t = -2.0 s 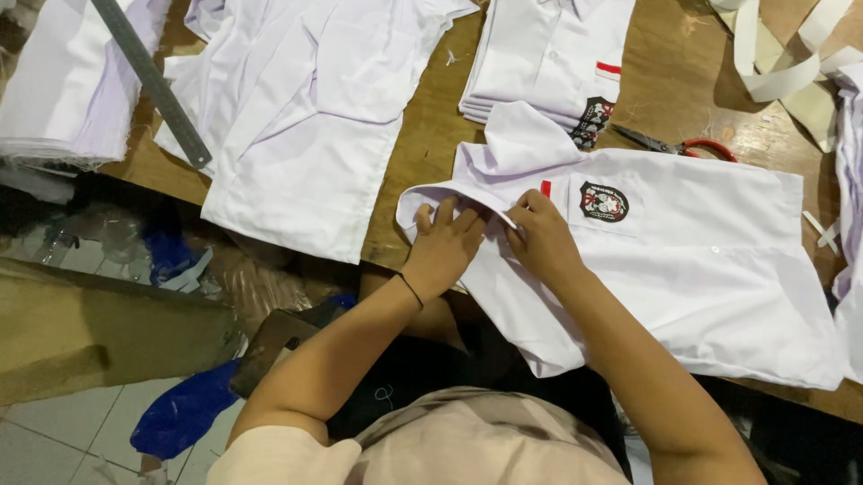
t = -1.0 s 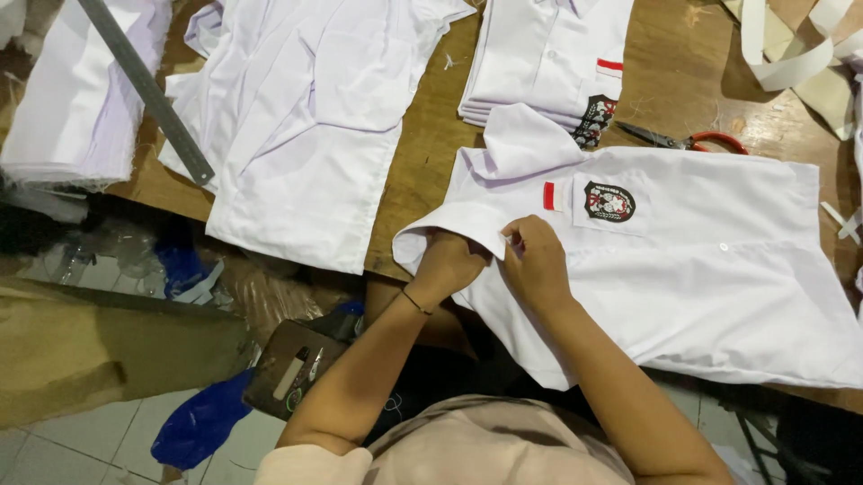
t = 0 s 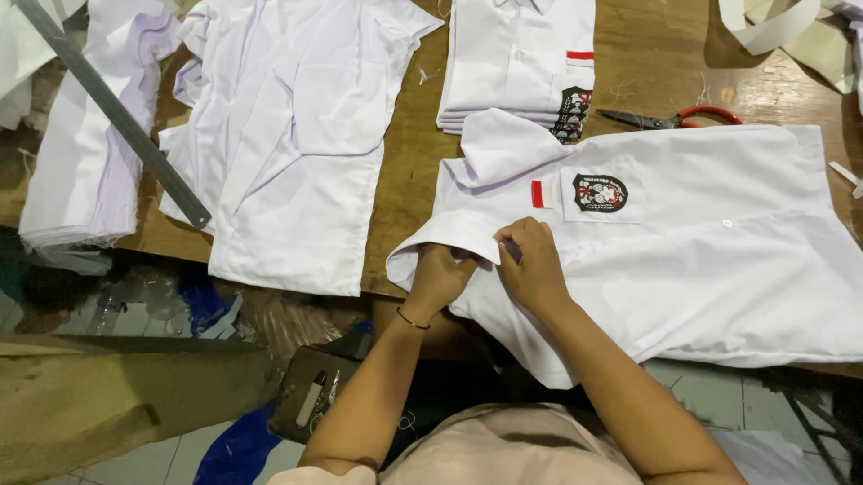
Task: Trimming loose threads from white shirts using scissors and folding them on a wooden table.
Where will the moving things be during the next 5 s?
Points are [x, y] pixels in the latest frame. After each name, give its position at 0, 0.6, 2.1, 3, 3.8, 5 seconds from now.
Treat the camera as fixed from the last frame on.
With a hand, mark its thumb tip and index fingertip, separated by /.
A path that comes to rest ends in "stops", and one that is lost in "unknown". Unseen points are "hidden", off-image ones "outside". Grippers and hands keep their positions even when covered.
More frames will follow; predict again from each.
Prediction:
left hand: [475, 255]/[467, 230] [471, 254]/[467, 234] [470, 264]/[471, 241] [464, 261]/[478, 240] [470, 244]/[488, 236] [477, 245]/[496, 238]

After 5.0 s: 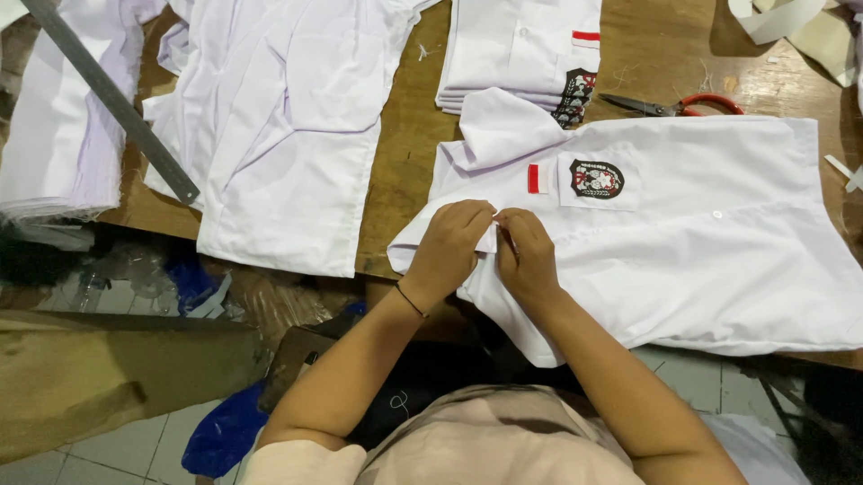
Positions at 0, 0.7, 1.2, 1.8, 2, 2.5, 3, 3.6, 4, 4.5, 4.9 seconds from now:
left hand: [474, 227]/[493, 220] [476, 231]/[497, 219] [468, 232]/[480, 235] [475, 235]/[480, 238] [475, 234]/[481, 236] [451, 248]/[465, 250] [447, 253]/[462, 248] [526, 247]/[540, 236] [542, 249]/[541, 242] [551, 233]/[549, 233] [553, 236]/[551, 235]
right hand: [500, 224]/[498, 231] [501, 226]/[498, 236] [494, 240]/[496, 227] [489, 249]/[489, 237] [488, 251]/[488, 237] [484, 249]/[485, 245] [525, 249]/[524, 234] [546, 262]/[557, 255] [548, 264]/[552, 256] [551, 258]/[562, 258] [555, 256]/[557, 251]

